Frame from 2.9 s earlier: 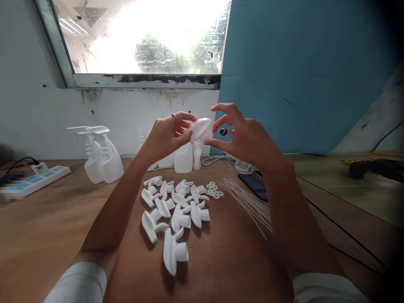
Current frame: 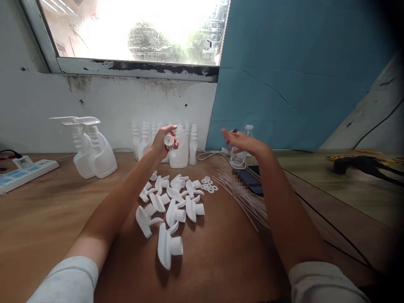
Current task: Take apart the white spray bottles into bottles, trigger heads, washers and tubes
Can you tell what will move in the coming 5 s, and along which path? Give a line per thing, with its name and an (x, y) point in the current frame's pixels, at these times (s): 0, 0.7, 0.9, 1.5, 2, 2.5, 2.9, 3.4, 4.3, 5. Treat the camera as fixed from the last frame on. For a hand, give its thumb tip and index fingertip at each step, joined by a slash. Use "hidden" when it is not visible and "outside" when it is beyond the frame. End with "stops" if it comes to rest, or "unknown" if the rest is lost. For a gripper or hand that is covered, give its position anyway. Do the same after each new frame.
white trigger head: (169, 140) (174, 145) (174, 144) (174, 139) (174, 138) (172, 139) (176, 157) (170, 176) (128, 187) (127, 188)
small screwdriver: (234, 132) (197, 142) (196, 145) (200, 140) (199, 141) (205, 136) (205, 154) (208, 189) (224, 177) (223, 180)
small white washer: hidden hidden hidden hidden hidden hidden (190, 159) (198, 168) (208, 180) (199, 184)
left hand: (177, 126)/(172, 133) (175, 132)/(173, 136) (173, 131)/(171, 135) (172, 123)/(170, 129) (175, 124)/(172, 129) (182, 126)/(177, 134) (190, 147)/(184, 154) (178, 163)/(176, 173) (128, 191)/(136, 185) (98, 166)/(88, 161)
right hand: (222, 132)/(224, 143) (190, 142)/(188, 147) (188, 144)/(188, 151) (190, 140)/(190, 145) (189, 142)/(188, 145) (195, 137)/(192, 142) (193, 154)/(181, 150) (201, 188)/(187, 186) (213, 177)/(210, 178) (210, 177)/(207, 182)

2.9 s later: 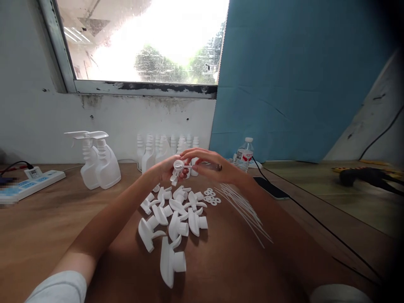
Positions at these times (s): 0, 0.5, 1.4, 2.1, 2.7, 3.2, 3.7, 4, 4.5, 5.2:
white plastic bottle: (108, 168) (108, 168) (108, 168) (109, 168) (112, 169) (137, 166) (170, 147) (173, 171) (150, 166) (166, 162)
white trigger head: (178, 169) (173, 187) (133, 198) stops
white trigger head: (98, 136) (98, 136) (98, 136) (100, 136) (106, 136) (181, 171) (223, 168) (225, 168) (259, 157) (271, 161)
thin white tube: hidden hidden hidden hidden hidden hidden hidden hidden (211, 151) (229, 143)
small screwdriver: (205, 167) (209, 201) (226, 188) (224, 192) (234, 183) (230, 182) (235, 165) (238, 153) (305, 148) (298, 158)
small white washer: (191, 172) (199, 180) (210, 191) (201, 195) stops
left hand: (191, 160)/(186, 166) (180, 174)/(178, 184) (131, 202)/(139, 196) (103, 177)/(94, 172) (111, 180)/(102, 181) (121, 179)/(125, 174) (145, 160)/(156, 151) (149, 162)/(155, 155) (137, 158)/(140, 166) (161, 174)/(158, 167)
right hand: (194, 167)/(183, 163) (203, 200)/(189, 198) (214, 188)/(212, 190) (212, 188)/(209, 193) (224, 177)/(216, 178) (220, 176)/(212, 180) (216, 161)/(213, 161) (219, 173)/(218, 165) (256, 164)/(261, 165) (264, 165)/(272, 158)

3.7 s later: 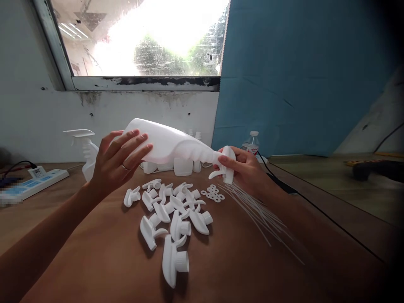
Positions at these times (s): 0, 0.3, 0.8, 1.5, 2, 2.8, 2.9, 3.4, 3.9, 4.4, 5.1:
white plastic bottle: (165, 143) (171, 169) (148, 164) (167, 159) stops
white trigger head: (227, 164) (230, 164) (267, 152) (280, 156) (275, 158) (265, 162) (265, 163) (225, 185) (203, 197) (207, 219) (208, 206)
thin white tube: hidden hidden (214, 146) (233, 137) (230, 138) (228, 132) (228, 133) (205, 146) (193, 153) (224, 160) (242, 151)
small screwdriver: (240, 160) (244, 147) (321, 140) (310, 151) (302, 156) (290, 156) (289, 156) (253, 169) (218, 181) stops
left hand: (143, 157)/(154, 148) (148, 160)/(155, 152) (137, 155)/(140, 163) (163, 171)/(159, 164) (160, 170)/(158, 164) (175, 179)/(174, 177) (175, 180)/(174, 177) (186, 180)/(186, 179) (211, 205)/(210, 193) (209, 224)/(214, 215) (210, 200)/(202, 195)
right hand: (219, 157)/(217, 157) (223, 169)/(221, 161) (263, 159)/(269, 160) (272, 160)/(280, 152) (268, 162)/(275, 153) (259, 166)/(269, 161) (258, 167)/(268, 161) (225, 177)/(233, 181) (203, 197)/(210, 199) (211, 191)/(208, 196) (232, 173)/(231, 190)

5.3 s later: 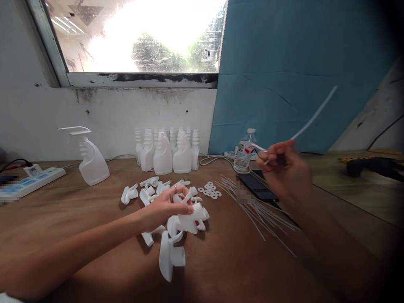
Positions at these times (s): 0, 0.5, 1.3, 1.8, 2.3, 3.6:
white trigger head: (191, 211) (174, 201) (169, 215) (171, 213) (170, 212) (176, 234)
thin white tube: (309, 124) (258, 209) hidden hidden hidden hidden
small screwdriver: (262, 150) (246, 170) (213, 212) (211, 231) (217, 213) (228, 207)
small white washer: hidden hidden hidden hidden (176, 212) (199, 218)
left hand: (197, 206)/(188, 199) (174, 208)/(166, 200) (172, 224)/(175, 211) (173, 220)/(175, 208) (171, 220)/(174, 208) (176, 232)/(176, 225)
right hand: (277, 145)/(275, 159) (236, 192)/(250, 198) (204, 209)/(199, 216) (192, 237)/(193, 228) (206, 202)/(201, 215) (198, 216)/(208, 212)

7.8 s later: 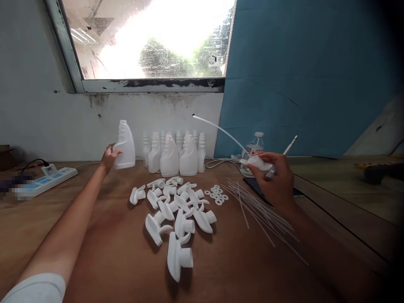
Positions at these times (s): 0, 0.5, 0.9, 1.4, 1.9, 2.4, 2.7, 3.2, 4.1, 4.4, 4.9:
white plastic bottle: (124, 148) (136, 154) stops
white trigger head: (258, 162) (251, 169) (235, 173) (194, 199) (185, 201) (195, 193) (164, 186) (163, 201) stops
thin white tube: (222, 130) (227, 128) (262, 122) (273, 187) (277, 191) (324, 173) (287, 148) (236, 201) hidden hidden hidden
small screwdriver: (283, 156) (268, 167) (261, 166) (229, 193) (229, 200) (264, 191) (278, 166) (254, 181) (253, 192) stops
left hand: (123, 151)/(121, 146) (141, 160)/(132, 154) (136, 153)/(127, 150) (199, 217)/(196, 191) (194, 196)/(189, 198) (197, 185)/(193, 189) (165, 178)/(168, 179) (165, 193)/(167, 193) stops
right hand: (250, 164)/(258, 157) (248, 165)/(251, 159) (241, 168)/(241, 157) (212, 198)/(215, 198) (221, 193)/(212, 208) (256, 170)/(250, 187) (267, 160)/(271, 171) (245, 178)/(246, 186) (242, 183)/(256, 194) stops

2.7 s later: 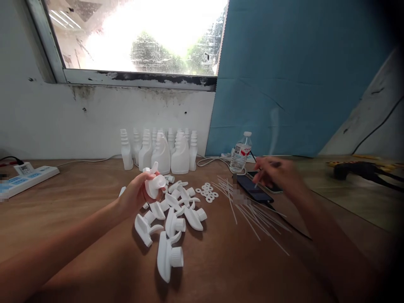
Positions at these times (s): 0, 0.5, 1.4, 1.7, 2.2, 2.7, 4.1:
white trigger head: (155, 184) (154, 200) (153, 202) (153, 202) (153, 203) (153, 203) (159, 202)
thin white tube: (273, 147) (226, 198) hidden hidden hidden hidden hidden
small screwdriver: (265, 164) (243, 179) (241, 189) (242, 189) (241, 188) (241, 189) (195, 213)
left hand: (156, 177)/(159, 178) (155, 192)/(158, 192) (155, 194)/(156, 193) (155, 193)/(157, 193) (155, 193)/(157, 194) (155, 194)/(158, 195) (161, 197)/(161, 199)
right hand: (255, 159)/(258, 169) (234, 176)/(235, 184) (232, 180)/(244, 191) (233, 178)/(245, 189) (232, 179)/(243, 189) (231, 179)/(243, 190) (190, 209)/(183, 214)

